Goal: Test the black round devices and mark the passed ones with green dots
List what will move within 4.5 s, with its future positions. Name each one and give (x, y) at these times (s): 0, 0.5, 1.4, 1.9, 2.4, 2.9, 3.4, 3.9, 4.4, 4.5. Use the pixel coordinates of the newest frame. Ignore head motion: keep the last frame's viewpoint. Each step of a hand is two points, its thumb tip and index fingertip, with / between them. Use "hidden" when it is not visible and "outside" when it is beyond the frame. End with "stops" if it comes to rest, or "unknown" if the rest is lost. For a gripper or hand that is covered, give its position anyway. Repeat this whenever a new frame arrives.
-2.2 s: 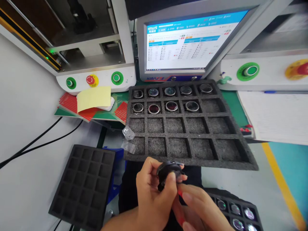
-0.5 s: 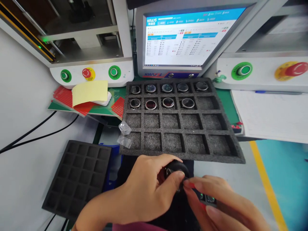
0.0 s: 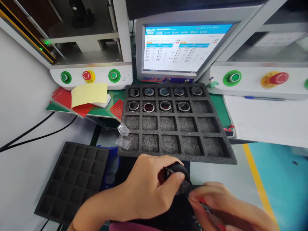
black round smartwatch: (177, 175) (175, 173) (177, 170) (177, 162) (176, 158) (182, 163) (190, 183) (175, 160) (184, 170) (184, 170)
clear protective film: hidden (182, 186) (181, 173) (209, 145) (226, 128) (234, 130) stops
left hand: (183, 173)/(186, 176) (181, 174)/(184, 188) (193, 182)/(183, 182) (183, 173)/(183, 160) (190, 169)/(181, 157) (188, 162)/(185, 163) (191, 185)/(194, 179) (181, 161)/(176, 157) (189, 173)/(183, 164) (188, 174)/(183, 165)

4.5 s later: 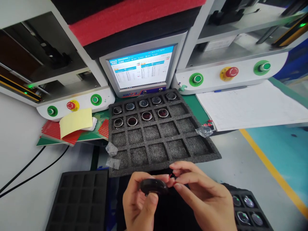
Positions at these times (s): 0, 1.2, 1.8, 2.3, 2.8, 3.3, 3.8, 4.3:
black round smartwatch: (154, 187) (153, 189) (163, 176) (171, 181) (172, 183) (170, 185) (157, 173) (173, 182)
small red sticker: (174, 185) (170, 179) (172, 185) (174, 192) (175, 191) (164, 184) (153, 177) (175, 185)
left hand: (155, 190)/(155, 181) (155, 193)/(156, 183) (164, 182)/(162, 161) (173, 195)/(165, 164) (174, 198)/(164, 167) (169, 195)/(162, 169) (156, 182)/(159, 158) (173, 187)/(173, 172)
right hand: (174, 180)/(175, 187) (174, 180)/(178, 190) (171, 184)/(172, 190) (175, 191)/(178, 199) (177, 190)/(180, 200) (175, 192)/(179, 186) (189, 181)/(181, 170) (183, 188)/(173, 176)

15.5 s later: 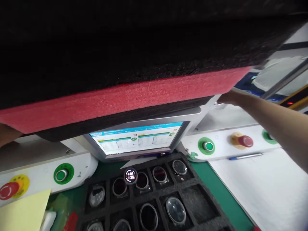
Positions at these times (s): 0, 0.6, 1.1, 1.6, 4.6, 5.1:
black round smartwatch: (130, 175) (130, 175) (130, 175) (133, 175) (39, 127) (35, 128)

